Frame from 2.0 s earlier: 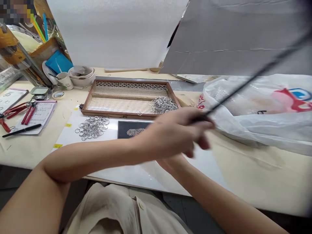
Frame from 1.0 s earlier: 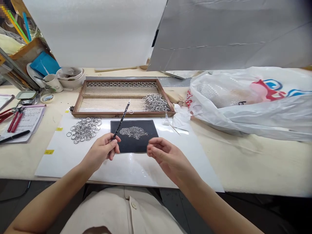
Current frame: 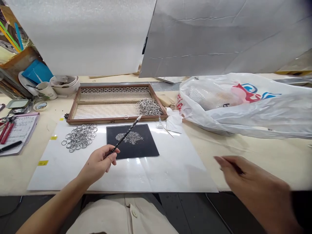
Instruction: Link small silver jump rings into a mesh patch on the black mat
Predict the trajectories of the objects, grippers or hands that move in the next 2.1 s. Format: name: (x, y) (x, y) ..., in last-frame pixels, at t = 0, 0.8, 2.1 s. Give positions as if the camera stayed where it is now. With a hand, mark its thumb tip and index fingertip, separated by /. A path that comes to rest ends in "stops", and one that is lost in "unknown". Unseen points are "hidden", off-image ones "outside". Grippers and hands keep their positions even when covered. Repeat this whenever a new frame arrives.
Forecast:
black patterned pencil with white tip: (124, 137) (127, 143) (189, 147)
left hand: (116, 153)/(118, 153) (119, 157)/(121, 160) (117, 146)/(117, 156)
right hand: (209, 155)/(208, 157) (131, 131)/(133, 138) (164, 135)/(158, 127)

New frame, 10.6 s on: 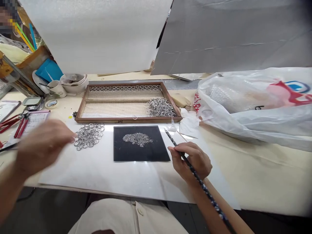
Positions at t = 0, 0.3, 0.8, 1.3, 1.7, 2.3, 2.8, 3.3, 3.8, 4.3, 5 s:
black patterned pencil with white tip: (199, 180) (185, 185) (180, 181) (187, 176) (186, 175) (188, 180) (193, 184) (175, 160) (176, 158) (217, 156) (203, 134)
single silver ring: (135, 117) (135, 117) (135, 117) (135, 117) (135, 117) (136, 118) (139, 128) (141, 141) (140, 145) (140, 152) (139, 153)
left hand: (69, 153)/(75, 146) (109, 152)/(125, 150) (110, 147)/(120, 162) (90, 147)/(79, 133) (99, 148)/(94, 132) (134, 120)/(136, 122) (141, 131)/(137, 133) (144, 147)/(139, 146) (142, 149)/(141, 148) (138, 156)/(138, 160) (134, 157)/(135, 162)
right hand: (169, 146)/(173, 149) (166, 157)/(163, 155) (167, 160)/(165, 157) (173, 158)/(169, 155) (172, 157)/(168, 155) (174, 158)/(171, 157) (176, 160)/(174, 157) (142, 142)/(149, 139) (140, 143)/(148, 140) (176, 135)/(166, 134) (171, 129)/(168, 132)

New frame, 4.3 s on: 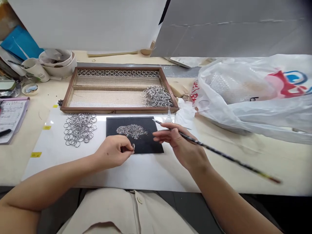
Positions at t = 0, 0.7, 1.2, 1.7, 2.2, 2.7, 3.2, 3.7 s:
black patterned pencil with white tip: (214, 151) (201, 126) (173, 164) (217, 166) (219, 143) (218, 143) (217, 143) (215, 141)
right hand: (172, 128)/(161, 126) (167, 121)/(163, 124) (163, 145)/(162, 143) (173, 132)/(166, 126) (161, 132)/(162, 134) stops

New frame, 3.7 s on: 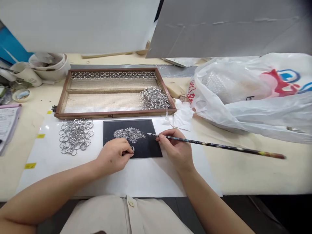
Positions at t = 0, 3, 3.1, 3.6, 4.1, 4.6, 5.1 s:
black patterned pencil with white tip: (215, 146) (193, 179) (193, 184) (161, 181) (168, 191) (178, 177) (170, 182)
yellow utility knife: hidden (27, 147) (81, 143) (146, 149) (104, 145) (38, 142) (44, 158)
single silver ring: (133, 149) (100, 126) stops
left hand: (130, 151)/(130, 156) (51, 137)/(50, 132) (83, 145)/(84, 140) (159, 158)/(153, 160) (105, 154)/(108, 146) (44, 144)/(40, 134) (166, 165)/(164, 156)
right hand: (159, 135)/(160, 137) (163, 147)/(158, 139) (164, 151)/(159, 143) (153, 167)/(148, 173) (157, 167)/(151, 171) (179, 160)/(163, 152) (168, 177)/(172, 178)

